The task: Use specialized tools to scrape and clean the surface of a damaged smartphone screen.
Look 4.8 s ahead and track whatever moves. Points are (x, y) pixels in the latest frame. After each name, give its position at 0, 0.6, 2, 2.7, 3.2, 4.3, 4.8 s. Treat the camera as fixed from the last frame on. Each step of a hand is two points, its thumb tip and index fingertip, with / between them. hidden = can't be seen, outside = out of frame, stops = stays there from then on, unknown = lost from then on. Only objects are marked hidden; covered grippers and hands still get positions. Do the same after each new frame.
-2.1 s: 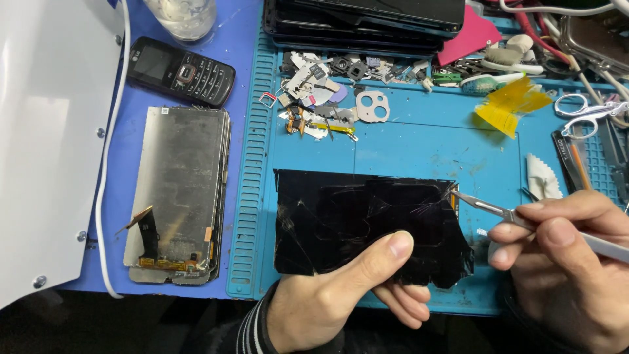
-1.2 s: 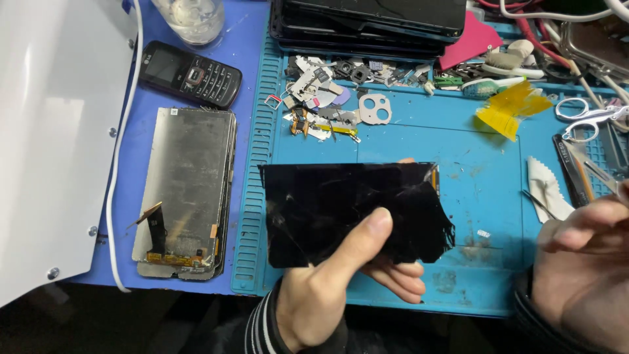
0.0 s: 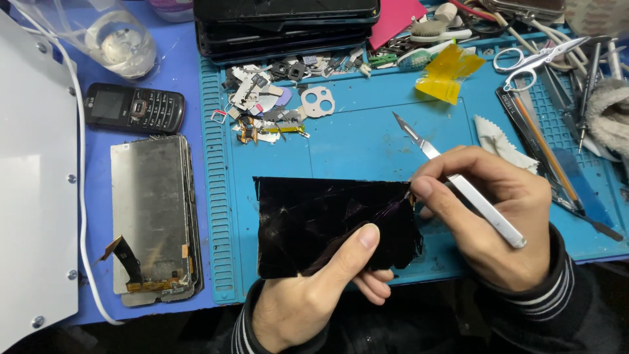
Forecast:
cracked black phone screen: (337, 226) (336, 225) (334, 221) (340, 226) (343, 227) (278, 200) (308, 211)
silver metal scalpel: (460, 183) (458, 182) (463, 173) (453, 185) (455, 183) (444, 178) (498, 175)
left hand: (365, 233)/(382, 256) (368, 229)/(383, 244) (364, 228)/(381, 254) (368, 234)/(384, 254) (371, 236)/(386, 254) (290, 202)/(337, 224) (336, 216)/(362, 246)
right hand: (421, 190)/(422, 183) (415, 193)/(413, 171) (430, 175)/(421, 162) (416, 193)/(417, 188) (423, 184)/(422, 183) (413, 183)/(402, 168) (485, 175)/(468, 122)

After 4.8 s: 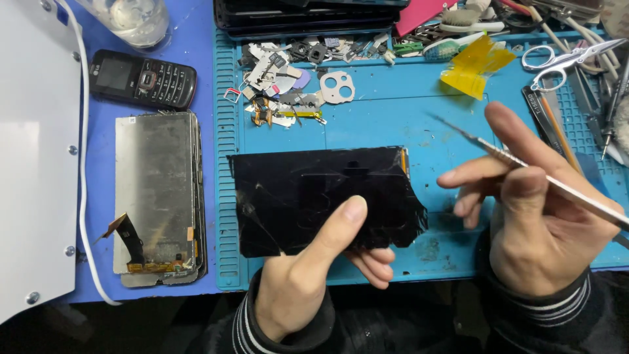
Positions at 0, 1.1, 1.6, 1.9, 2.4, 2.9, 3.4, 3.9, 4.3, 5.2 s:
cracked black phone screen: (326, 201) (341, 205) (337, 204) (340, 208) (342, 212) (345, 216) (346, 213) (351, 220) (331, 204) (291, 192)
silver metal scalpel: (536, 174) (560, 161) (525, 171) (523, 173) (523, 170) (525, 168) (525, 171) (544, 168) (557, 159) (490, 188)
left hand: (357, 207)/(382, 240) (367, 218)/(387, 247) (366, 217)/(385, 244) (366, 218)/(386, 251) (374, 226)/(391, 252) (381, 237)/(393, 260) (378, 233)/(394, 253) (381, 244)/(394, 252) (362, 218)/(379, 233) (312, 195)/(349, 211)
right hand: (523, 174)/(504, 115) (588, 169)/(551, 150) (526, 169)/(501, 161) (520, 169)/(499, 162) (519, 170)/(503, 158) (509, 168)/(504, 154) (507, 171)/(510, 156) (520, 163)/(535, 148) (552, 151)/(553, 139) (412, 187)/(419, 185)

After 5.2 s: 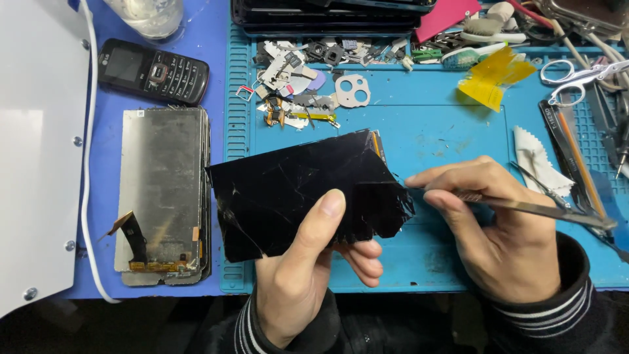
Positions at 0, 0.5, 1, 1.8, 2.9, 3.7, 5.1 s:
cracked black phone screen: (307, 197) (312, 201) (334, 211) (337, 208) (346, 214) (356, 220) (375, 211)
silver metal scalpel: (511, 205) (496, 216) (544, 171) (559, 175) (586, 212) (514, 225) (501, 249)
left hand: (329, 201)/(365, 220) (337, 205)/(373, 226) (367, 221)/(390, 245) (369, 221)/(389, 231) (379, 227)/(396, 254) (383, 234)/(399, 271) (351, 192)/(372, 166)
right hand: (429, 197)/(436, 196) (420, 198)/(406, 173) (497, 167)/(463, 171) (521, 166)/(485, 156) (566, 170)/(537, 158) (468, 194)/(460, 182) (450, 247)/(455, 247)

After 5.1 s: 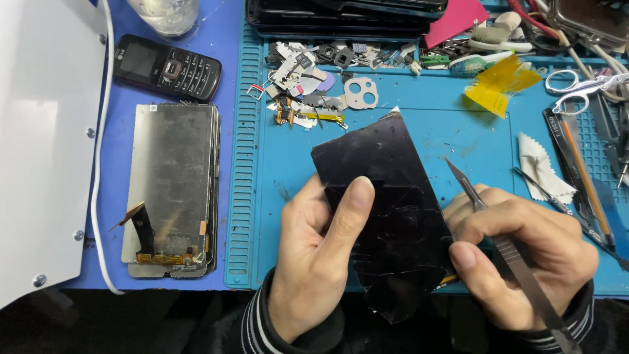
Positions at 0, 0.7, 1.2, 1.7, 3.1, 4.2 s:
cracked black phone screen: (387, 211) (394, 233) (401, 246) (404, 251) (393, 202) (372, 217)
silver metal scalpel: (511, 254) (509, 260) (510, 257) (511, 257) (555, 246) (557, 277)
left hand: (364, 191)/(384, 167) (378, 207)/(398, 195) (388, 225)/(407, 202) (392, 230)/(408, 216) (435, 289)/(453, 210) (403, 264)/(401, 216)
right hand: (458, 250)/(464, 250) (458, 241)/(461, 255) (453, 235)/(455, 236) (455, 234)/(456, 235) (488, 226)/(491, 225) (458, 251)/(472, 264)

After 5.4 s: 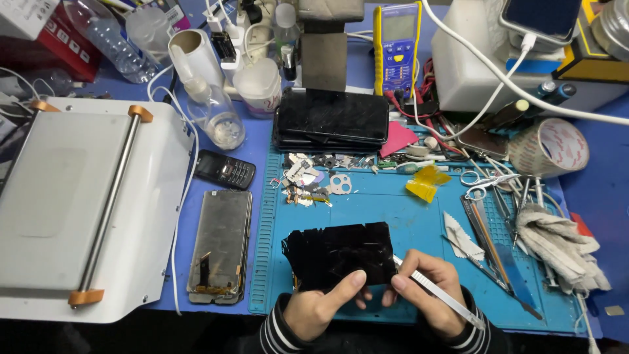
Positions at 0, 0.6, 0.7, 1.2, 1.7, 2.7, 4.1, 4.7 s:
cracked black phone screen: (341, 257) (336, 250) (335, 250) (330, 247) (339, 242) (338, 239) (339, 233) (341, 234)
silver metal scalpel: (437, 290) (428, 286) (427, 287) (420, 285) (426, 286) (490, 240) (455, 224) (457, 224)
left hand: (359, 275)/(371, 273) (355, 270)/(367, 251) (355, 269)/(365, 252) (353, 262)/(360, 242) (362, 260)/(374, 261) (366, 252)/(378, 251) (367, 247)/(379, 247) (369, 248)/(382, 244)
right hand: (394, 281)/(403, 286) (385, 278)/(394, 283) (384, 278)/(392, 283) (381, 275)/(386, 280) (395, 271)/(395, 275) (463, 227)/(445, 219) (435, 225)/(437, 219) (436, 225)/(438, 218)

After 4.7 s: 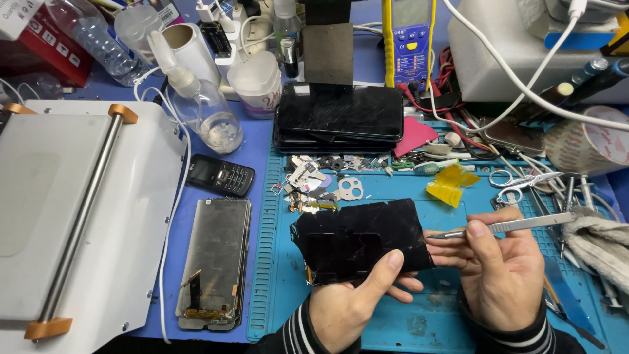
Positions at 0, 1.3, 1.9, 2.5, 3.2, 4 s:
left hand: (398, 260)/(412, 254) (398, 262)/(415, 277) (407, 263)/(423, 273) (407, 265)/(422, 272) (399, 261)/(417, 268) (402, 266)/(416, 270)

